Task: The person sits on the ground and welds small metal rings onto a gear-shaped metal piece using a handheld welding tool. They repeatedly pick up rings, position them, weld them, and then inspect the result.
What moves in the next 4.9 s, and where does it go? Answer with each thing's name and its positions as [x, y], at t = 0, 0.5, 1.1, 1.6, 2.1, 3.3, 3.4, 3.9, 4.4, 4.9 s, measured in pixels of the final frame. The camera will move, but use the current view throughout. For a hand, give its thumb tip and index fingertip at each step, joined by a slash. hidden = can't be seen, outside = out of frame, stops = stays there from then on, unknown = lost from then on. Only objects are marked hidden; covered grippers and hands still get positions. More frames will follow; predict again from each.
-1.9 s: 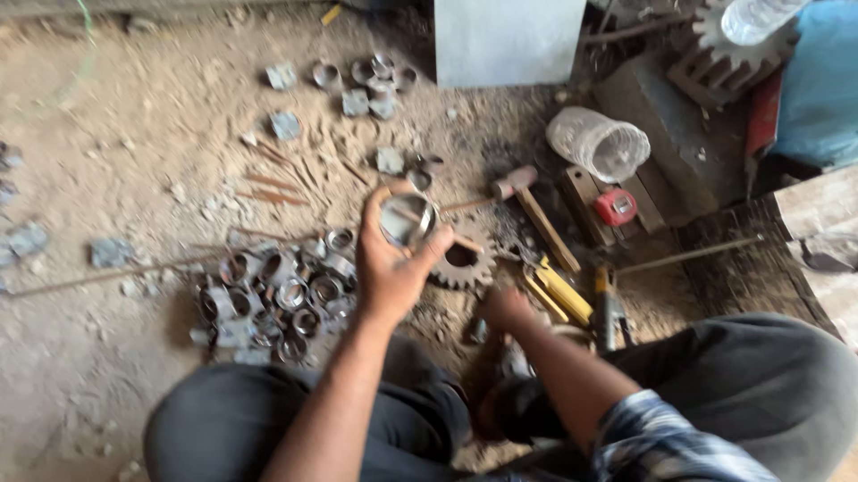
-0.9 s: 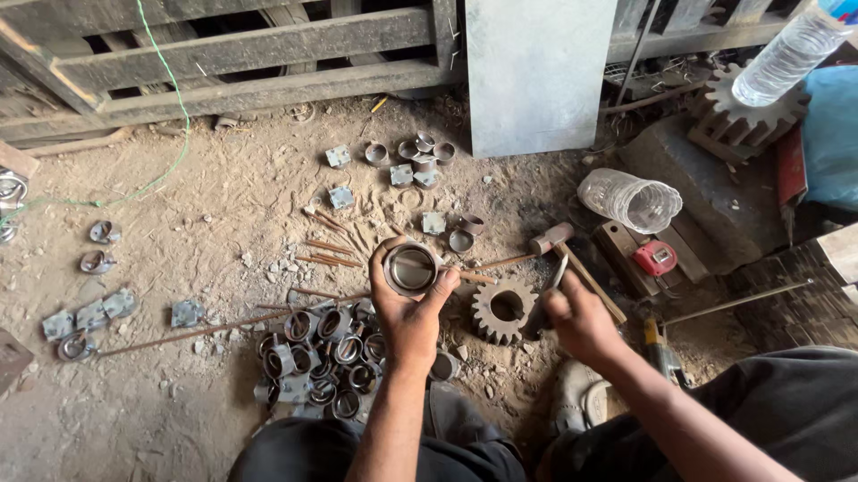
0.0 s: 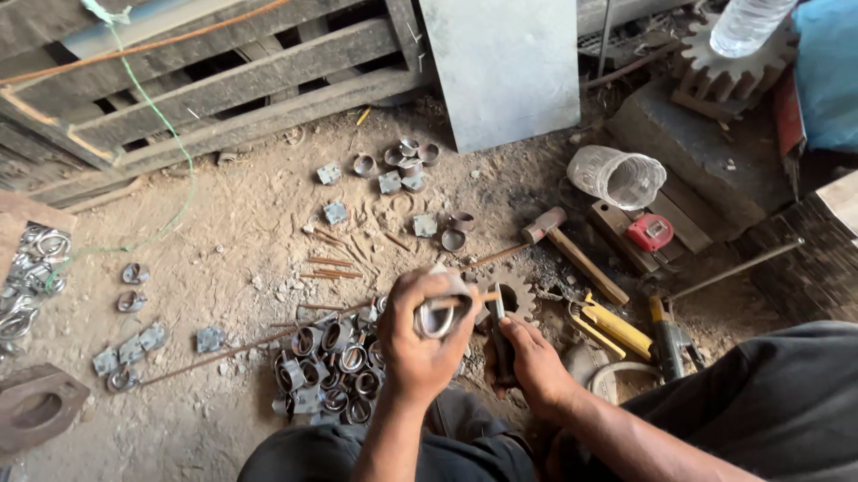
metal ring assembly with a rusty pin through it: [441, 308] [428, 288] [415, 286] [429, 284] [433, 289] [404, 284] [415, 284] [381, 275] [315, 299] [348, 307]
steel chisel with a blue-green shank: [500, 335] [502, 330] [528, 326] [504, 316] [526, 306] [554, 284] [536, 284] [520, 306] hidden hidden
left hand: [478, 303]/[444, 282] [464, 294]/[428, 259] [448, 285]/[408, 258] [458, 282]/[416, 259] [465, 284]/[422, 259] [442, 283]/[401, 261] [454, 282]/[410, 256] [422, 272]/[378, 252] [356, 290]/[296, 273] [377, 302]/[333, 278]
right hand: [510, 320]/[492, 339] [503, 312]/[486, 337] [528, 316]/[512, 322] [508, 316]/[490, 318] [522, 310]/[514, 312] [534, 293]/[532, 285] [516, 303]/[515, 299] [512, 313]/[509, 310] [452, 385]/[453, 373] [431, 382]/[439, 376]

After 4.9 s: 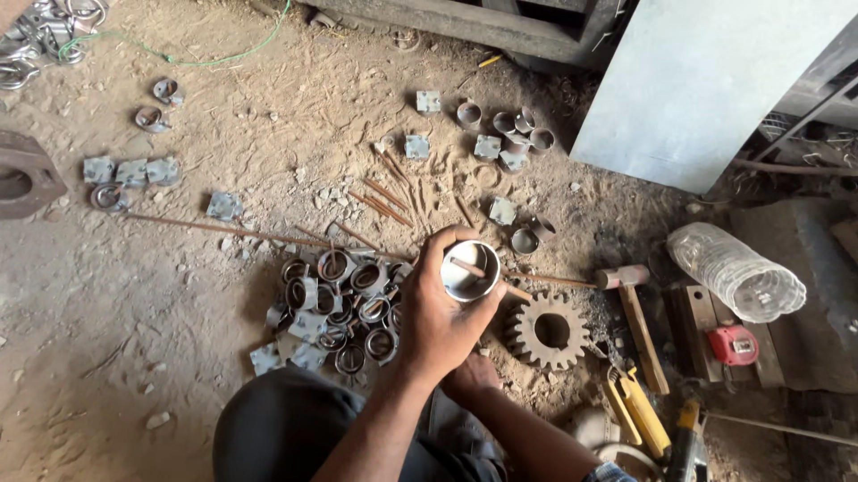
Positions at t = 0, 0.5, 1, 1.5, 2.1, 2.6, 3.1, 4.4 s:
metal ring assembly with a rusty pin through it: [469, 270] [472, 269] [526, 298] [577, 337] [563, 317] [541, 300] [544, 305] [549, 306]
steel chisel with a blue-green shank: hidden hidden [627, 387] [636, 383] [645, 362] [581, 355] [594, 363] [602, 339]
left hand: [500, 281]/[471, 234] [503, 286]/[475, 236] [539, 314]/[535, 265] [570, 364]/[594, 313] [569, 329]/[581, 286] [565, 316]/[560, 265] [566, 322]/[560, 269] [574, 333]/[567, 277]
right hand: [439, 365]/[446, 363] [444, 359]/[457, 372] [633, 401]/[609, 364] [620, 387]/[625, 352] [616, 369]/[624, 338] [579, 352]/[562, 353] [584, 356]/[571, 349] [591, 344]/[576, 335]

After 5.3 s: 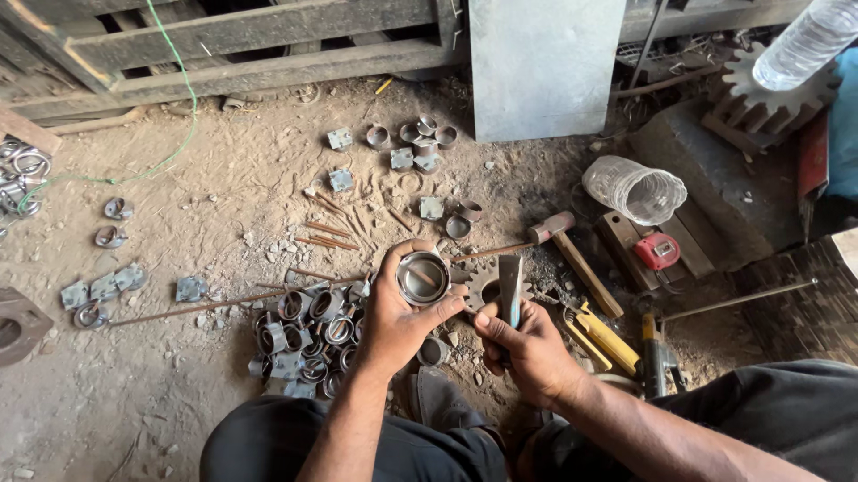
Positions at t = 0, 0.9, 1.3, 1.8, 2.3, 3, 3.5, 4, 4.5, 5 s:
metal ring assembly with a rusty pin through it: [421, 278] [392, 267] [407, 267] [404, 267] [397, 268] [403, 272] [391, 264] [398, 261] [386, 264] [385, 257]
steel chisel with a blue-green shank: [509, 300] [491, 298] [507, 292] [520, 291] [517, 288] [512, 296] [496, 299] [505, 313] [512, 307] [478, 299]
left hand: [460, 297]/[432, 247] [433, 265]/[388, 235] [448, 268]/[404, 238] [442, 267]/[398, 237] [439, 269]/[394, 239] [442, 272]/[399, 239] [436, 266]/[395, 233] stops
right hand: [481, 320]/[482, 322] [500, 293]/[479, 308] [510, 288]/[486, 296] [519, 287]/[496, 294] [521, 279]/[494, 290] [509, 288]/[489, 308] [503, 292]/[481, 304] [510, 292]/[498, 300] [516, 286]/[491, 298] [496, 296]/[471, 307]

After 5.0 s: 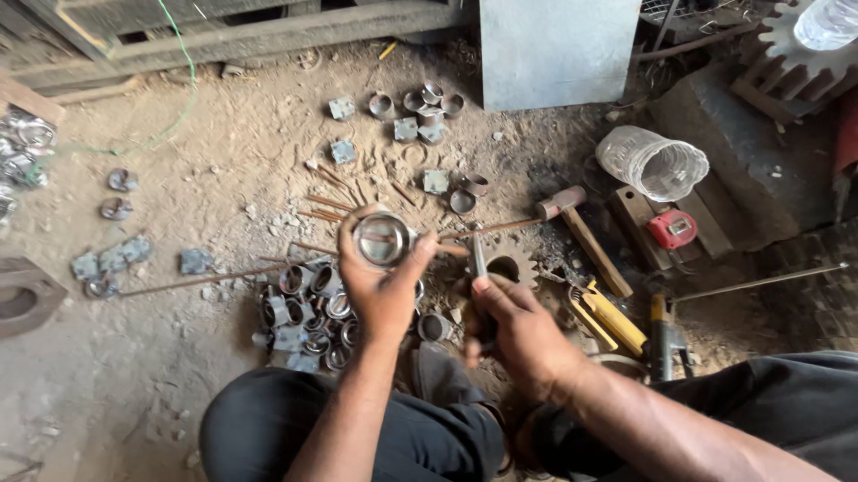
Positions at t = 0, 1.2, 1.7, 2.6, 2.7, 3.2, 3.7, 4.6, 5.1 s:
metal ring assembly with a rusty pin through it: [381, 240] [424, 254] [431, 257] [433, 256] [433, 257] [448, 254] [416, 240] [436, 240] [430, 246]
steel chisel with a blue-green shank: [480, 281] [525, 263] [536, 263] [536, 267] [536, 267] [533, 273] [541, 273] [557, 246] [526, 273]
left hand: [433, 244]/[386, 214] [467, 259]/[424, 225] [475, 266]/[430, 226] [476, 268]/[433, 224] [475, 268]/[434, 224] [470, 269]/[427, 208] [438, 246]/[375, 216] [451, 243]/[416, 209] [376, 237]/[428, 216]
right hand: [498, 277]/[473, 289] [502, 269]/[496, 271] [503, 276]/[495, 275] [503, 277]/[495, 276] [503, 277]/[496, 277] [510, 274]/[498, 272] [531, 270]/[511, 269] [549, 247]/[537, 250] [509, 294]/[510, 293]

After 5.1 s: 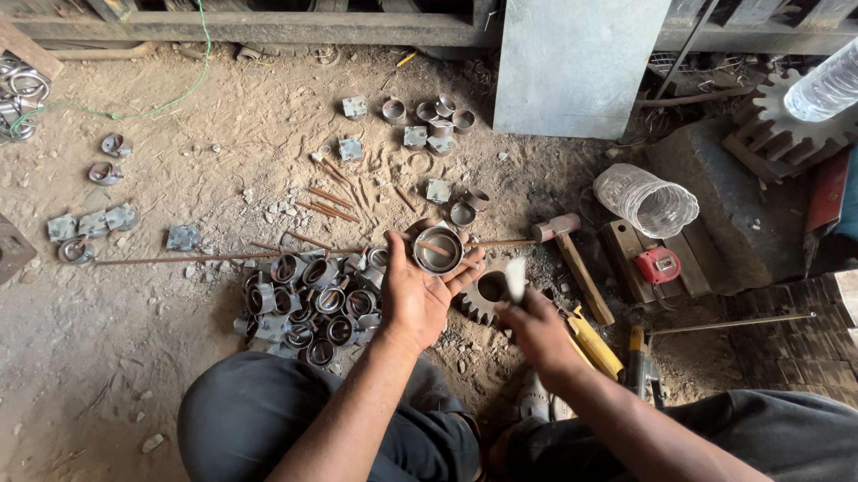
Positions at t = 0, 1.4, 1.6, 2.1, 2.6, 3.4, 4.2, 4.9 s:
metal ring assembly with a rusty pin through it: [437, 250] [486, 260] [489, 261] [447, 271] stops
steel chisel with a blue-green shank: [516, 292] [469, 370] stops
yellow and black welding electrode holder with rod: [637, 363] [637, 363] [637, 363] [628, 370] [622, 374] [635, 356] [641, 352] [632, 354]
left hand: [387, 233]/[439, 221] [428, 241]/[468, 242] [464, 254]/[470, 245] [435, 269]/[433, 257] [430, 273]/[425, 263] [427, 271]/[420, 262] [428, 274]/[426, 269] [436, 273]/[425, 266]
right hand: [501, 309]/[500, 309] [513, 270]/[513, 269] [516, 272]/[520, 267] [583, 327]/[584, 324] [620, 373]/[658, 382] [621, 389]/[650, 372] [632, 368]/[627, 339] [613, 364]/[612, 359]

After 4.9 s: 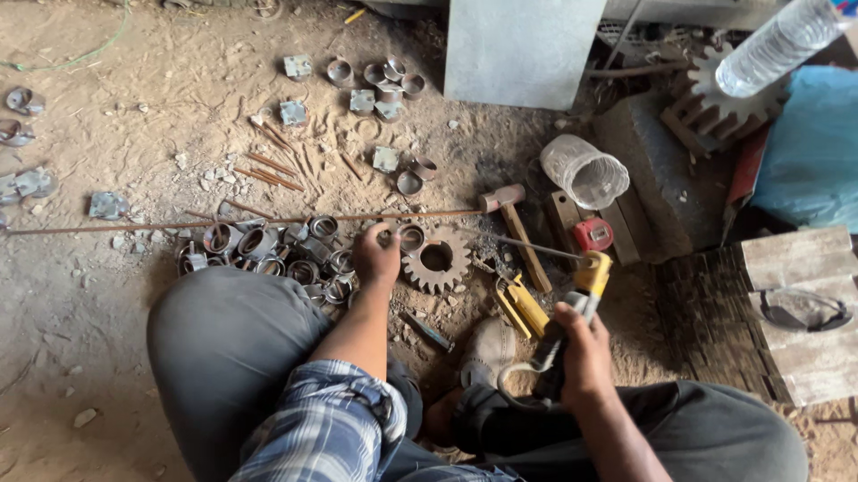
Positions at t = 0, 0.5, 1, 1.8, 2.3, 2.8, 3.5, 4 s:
yellow and black welding electrode holder with rod: [578, 299] [563, 299] [564, 298] [560, 295] [570, 295] [571, 296] [593, 294] [585, 285]
left hand: [399, 236]/[388, 230] [418, 258]/[413, 238] [418, 258]/[412, 240] [418, 260]/[412, 241] [417, 258]/[412, 237] [414, 249]/[403, 229] [419, 255]/[411, 239] [421, 256]/[414, 236]
right hand: [561, 310]/[562, 308] [543, 311]/[542, 306] [543, 314]/[548, 307] [543, 313]/[544, 309] [549, 310]/[549, 307] [552, 311]/[550, 306] [564, 304]/[565, 298] [562, 299]/[564, 293]

